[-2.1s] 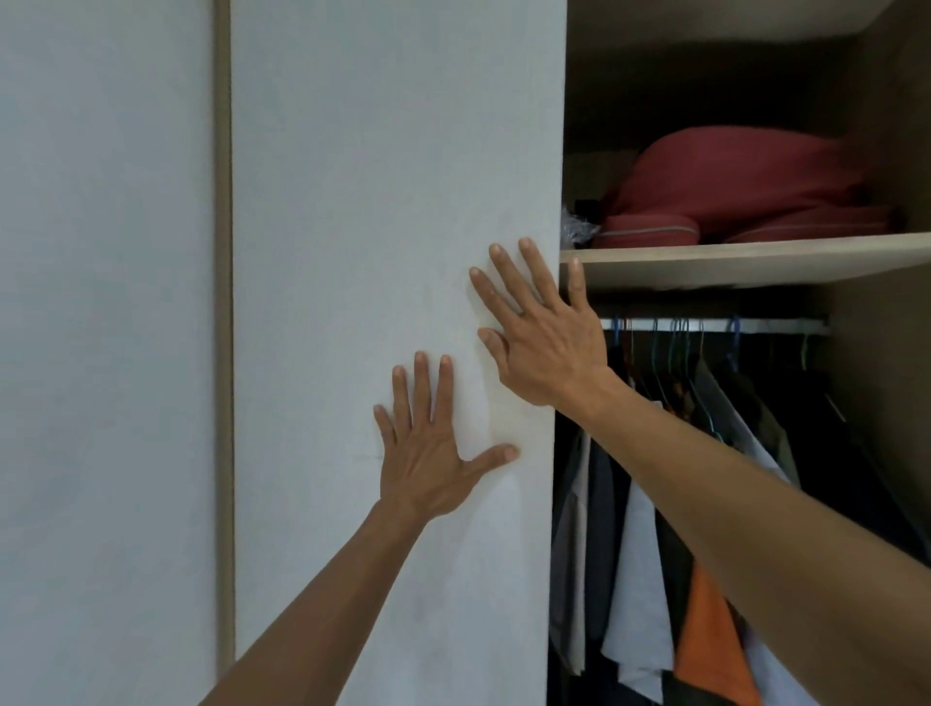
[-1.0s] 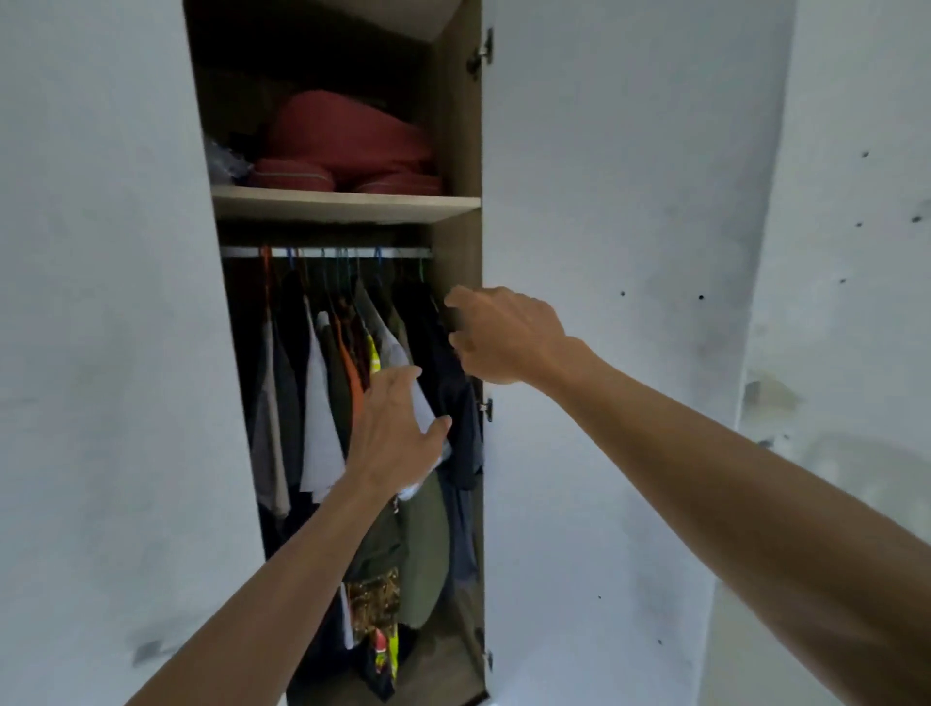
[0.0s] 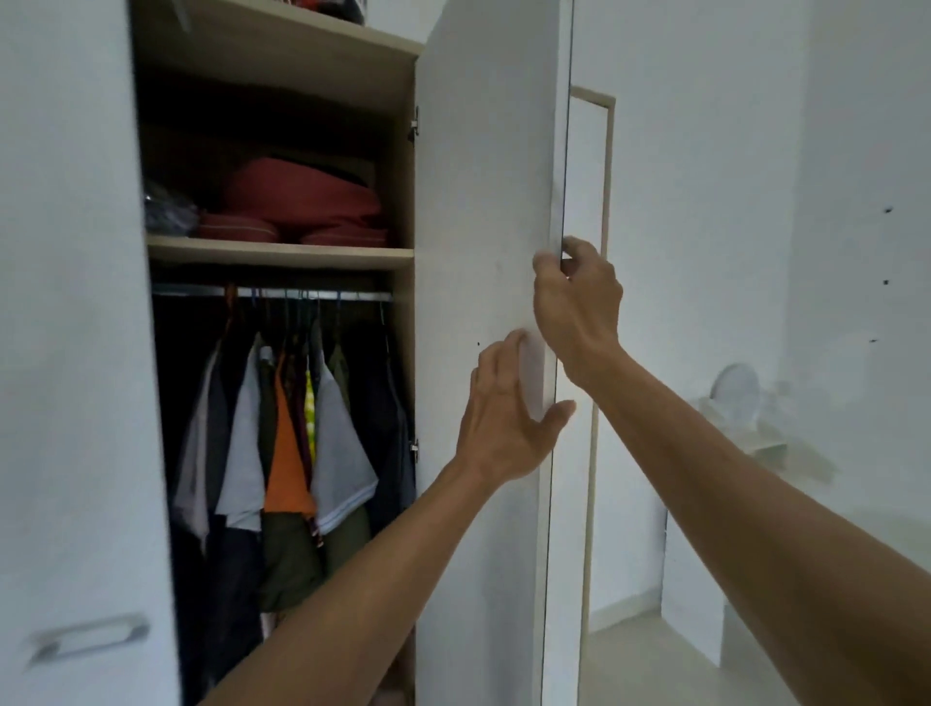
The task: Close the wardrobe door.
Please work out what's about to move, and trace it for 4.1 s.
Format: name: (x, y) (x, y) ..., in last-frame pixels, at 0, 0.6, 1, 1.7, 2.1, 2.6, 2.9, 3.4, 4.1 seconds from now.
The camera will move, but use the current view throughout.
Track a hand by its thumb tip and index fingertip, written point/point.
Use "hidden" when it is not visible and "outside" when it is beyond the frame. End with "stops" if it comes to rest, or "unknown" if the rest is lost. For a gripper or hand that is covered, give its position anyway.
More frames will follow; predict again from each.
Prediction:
mirrored wardrobe door: (487, 349) (332, 356) (313, 337) (324, 351) (320, 358) (295, 365) stops
white wardrobe door: (576, 437) (576, 437) (576, 437) (576, 437) (576, 437) (576, 437) (576, 437) (461, 361) (524, 390)
left hand: (575, 396)/(520, 329) (273, 395)/(201, 318) (181, 380)/(153, 321) (170, 368)/(141, 326) (170, 369)/(141, 328) (268, 378)/(254, 348) (386, 399)/(380, 370) (434, 389)/(430, 380) (510, 411)/(504, 404)
right hand: (548, 251)/(555, 240) (268, 289)/(268, 233) (219, 304)/(222, 255) (203, 306)/(220, 266) (203, 308)/(214, 265) (288, 318)/(290, 296) (404, 329)/(403, 311) (429, 330)/(424, 312) (495, 326)/(503, 316)

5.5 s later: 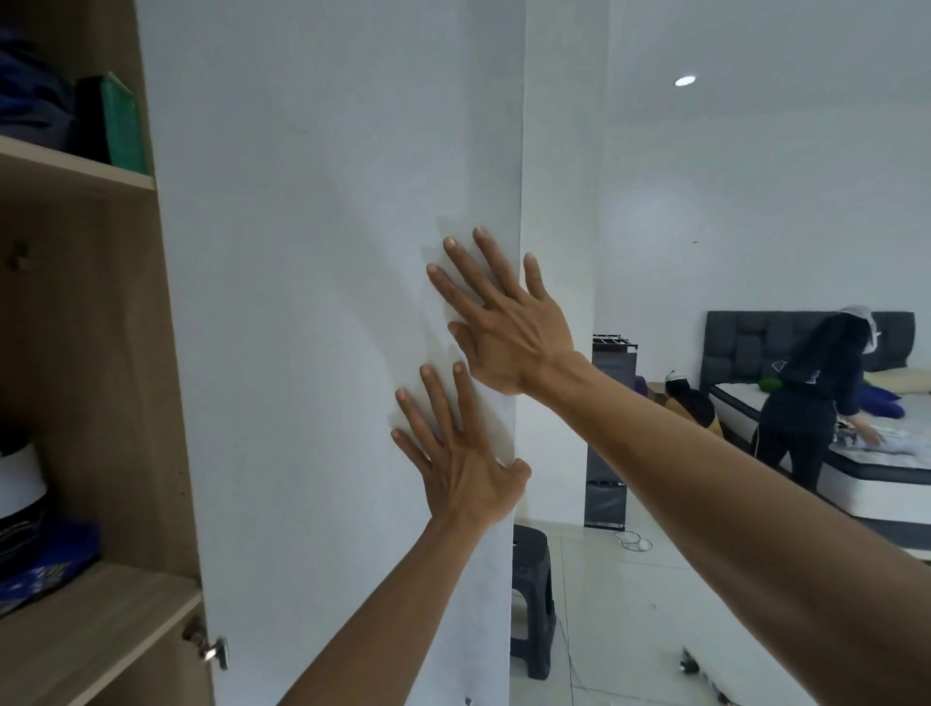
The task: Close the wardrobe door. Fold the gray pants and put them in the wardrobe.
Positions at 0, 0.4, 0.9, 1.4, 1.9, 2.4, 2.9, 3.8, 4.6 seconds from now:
white wardrobe door: (349, 364) (348, 363) (387, 382) (456, 445) (456, 445) hidden hidden hidden hidden
left hand: (534, 454)/(455, 370) (536, 443)/(449, 370) (449, 404)/(388, 367) (342, 488)/(264, 484) unknown
right hand: (458, 318)/(441, 258) (463, 324)/(445, 268) (414, 314)/(402, 263) (330, 403)/(303, 377) unknown

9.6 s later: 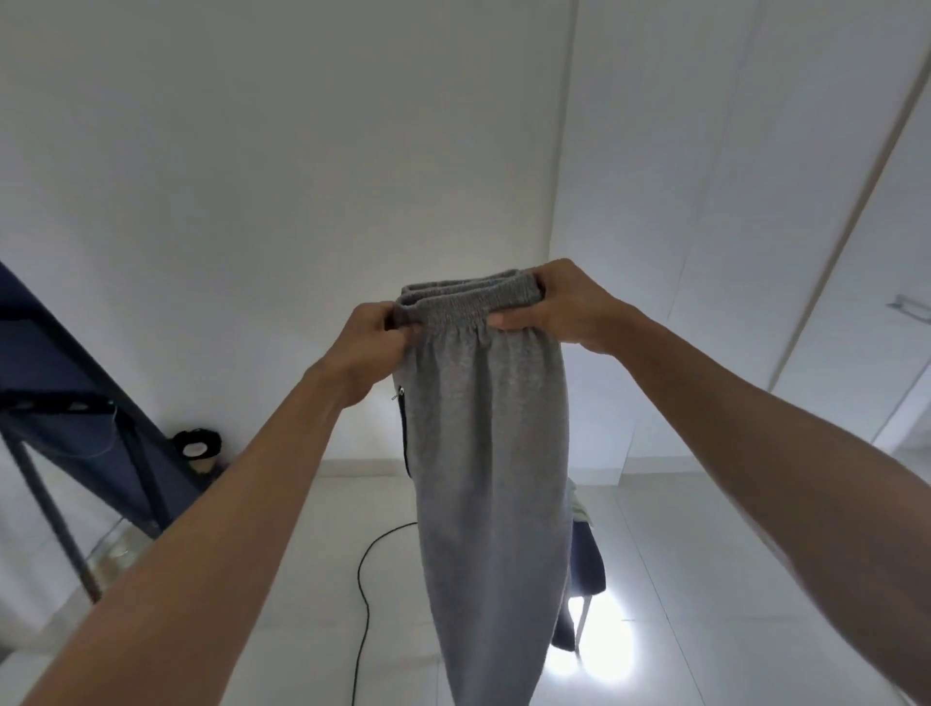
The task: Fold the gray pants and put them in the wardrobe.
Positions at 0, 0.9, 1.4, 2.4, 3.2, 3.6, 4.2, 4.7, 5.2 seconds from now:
gray sweatpants: (489, 488) (532, 564) (599, 631) (541, 517) (528, 529) (527, 524) (530, 548) (532, 572) (539, 597)
left hand: (416, 329)/(424, 328) (447, 419)/(444, 442) (498, 501)/(513, 509) (498, 477)/(503, 482) (490, 474)/(485, 482) (495, 525)/(483, 532) (505, 598)/(493, 609) (517, 664)/(513, 668) outside
right hand: (491, 321)/(490, 299) (574, 409)/(581, 408) (619, 480)/(629, 490) (553, 461)/(561, 476) (532, 466)/(537, 478) (552, 501)/(563, 511) (560, 587)/(566, 595) (561, 661)/(563, 666) outside

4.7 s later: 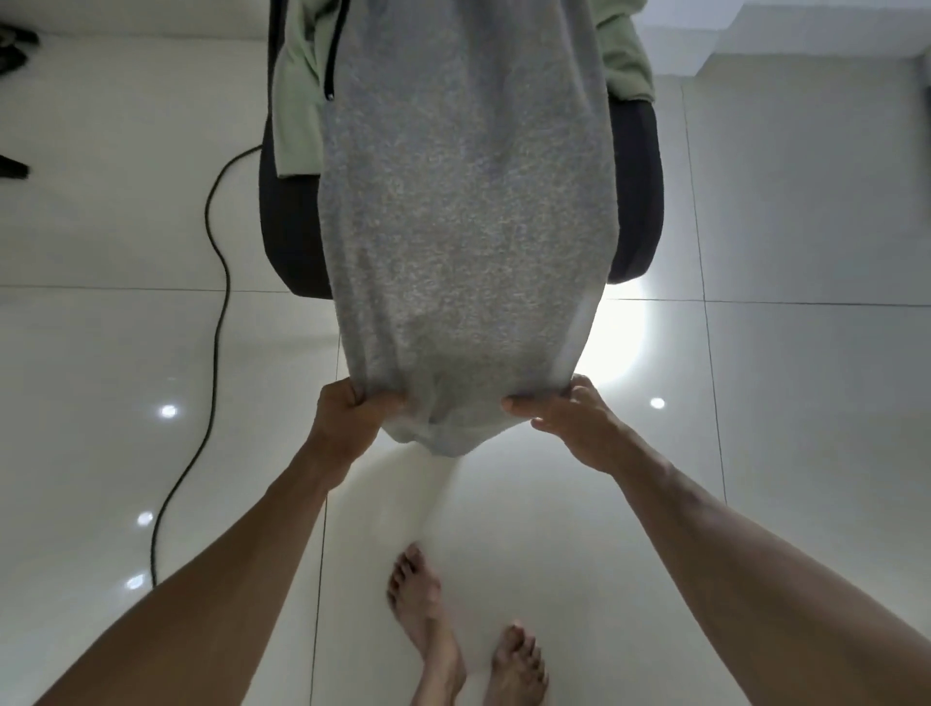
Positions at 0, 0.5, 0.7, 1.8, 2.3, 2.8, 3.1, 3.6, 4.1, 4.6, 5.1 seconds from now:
gray sweatpants: (468, 218) (461, 287) (456, 356) outside outside outside hidden hidden outside outside (466, 46)
left hand: (406, 407)/(398, 409) (388, 578)/(385, 534) (389, 693)/(388, 617) outside outside outside outside unknown
right hand: (505, 405)/(511, 399) (518, 584)/(506, 534) (512, 684)/(511, 617) outside outside outside outside unknown

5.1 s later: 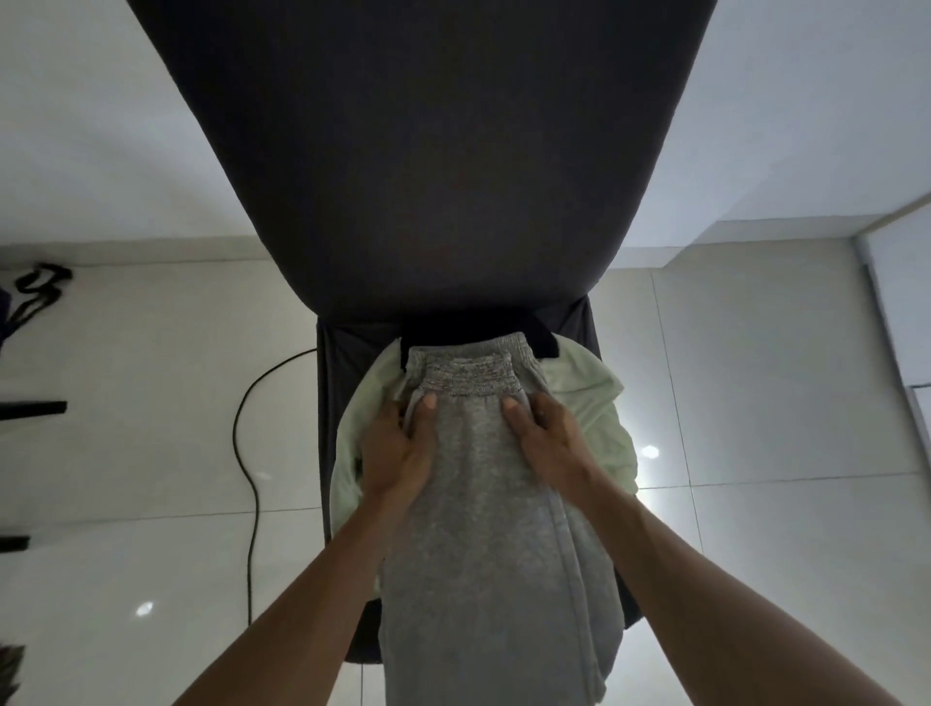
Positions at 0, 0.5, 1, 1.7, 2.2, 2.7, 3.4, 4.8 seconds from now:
gray sweatpants: (492, 531) (491, 552) (493, 561) (518, 689) (511, 632) (481, 462) (479, 445) (498, 459)
left hand: (429, 392)/(424, 398) (432, 632)/(392, 622) outside outside outside/(405, 669) (378, 368)/(388, 382) (379, 400)/(370, 435) (423, 402)/(380, 392)
right hand: (505, 396)/(509, 417) (552, 625)/(567, 608) (578, 695)/(583, 704) outside outside/(639, 653) (551, 352)/(551, 360) (584, 402)/(589, 428) (585, 337)/(585, 366)

